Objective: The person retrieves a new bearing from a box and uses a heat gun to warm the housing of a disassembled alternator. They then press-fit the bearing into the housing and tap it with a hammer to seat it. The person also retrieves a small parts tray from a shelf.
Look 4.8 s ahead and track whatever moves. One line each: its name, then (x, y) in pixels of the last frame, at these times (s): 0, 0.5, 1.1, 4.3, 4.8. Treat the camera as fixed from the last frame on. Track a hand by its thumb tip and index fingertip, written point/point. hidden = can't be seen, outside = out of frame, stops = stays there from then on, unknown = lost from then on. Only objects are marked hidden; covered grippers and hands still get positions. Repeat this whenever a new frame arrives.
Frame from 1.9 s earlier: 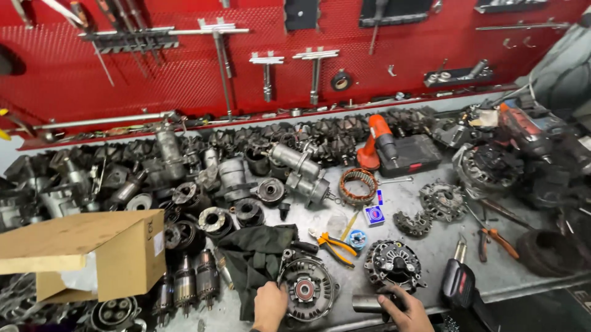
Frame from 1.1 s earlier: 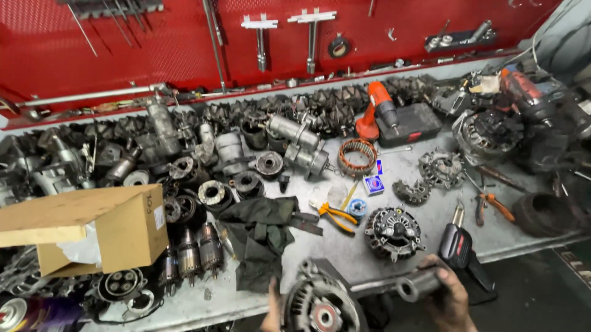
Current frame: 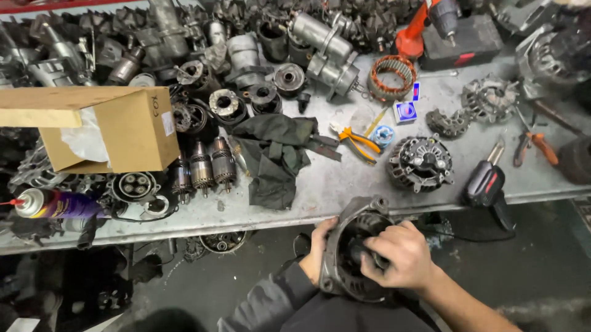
round aluminum alternator housing: (358, 253) (345, 239) (326, 196) hidden hidden
steel cylindrical sleeve: (368, 253) (374, 238) (396, 120) hidden hidden
left hand: (330, 215)/(367, 222) (316, 210)/(353, 211) (298, 179)/(324, 179) unknown
right hand: (368, 253)/(371, 243) (374, 240)/(379, 230) (385, 120)/(399, 106) unknown

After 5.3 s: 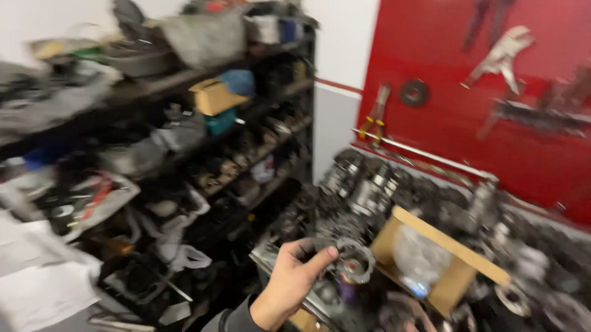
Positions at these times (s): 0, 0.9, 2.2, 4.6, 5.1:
metal bearing retainer ring: (352, 261) outside outside hidden hidden
left hand: (330, 250)/(333, 251) outside outside unknown

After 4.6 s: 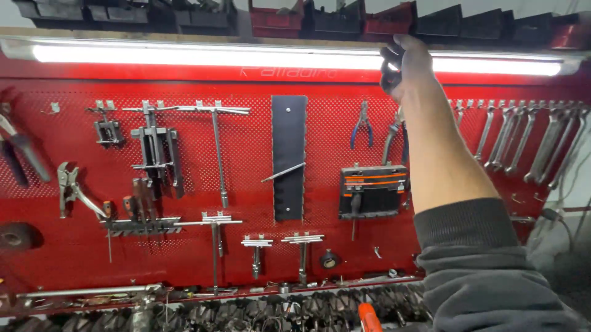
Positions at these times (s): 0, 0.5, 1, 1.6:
red parts tray of screws: (390, 21) (385, 18) (316, 281) outside
right hand: (400, 36)/(392, 43) (400, 15)/(394, 14) (428, 314)/(419, 304) outside

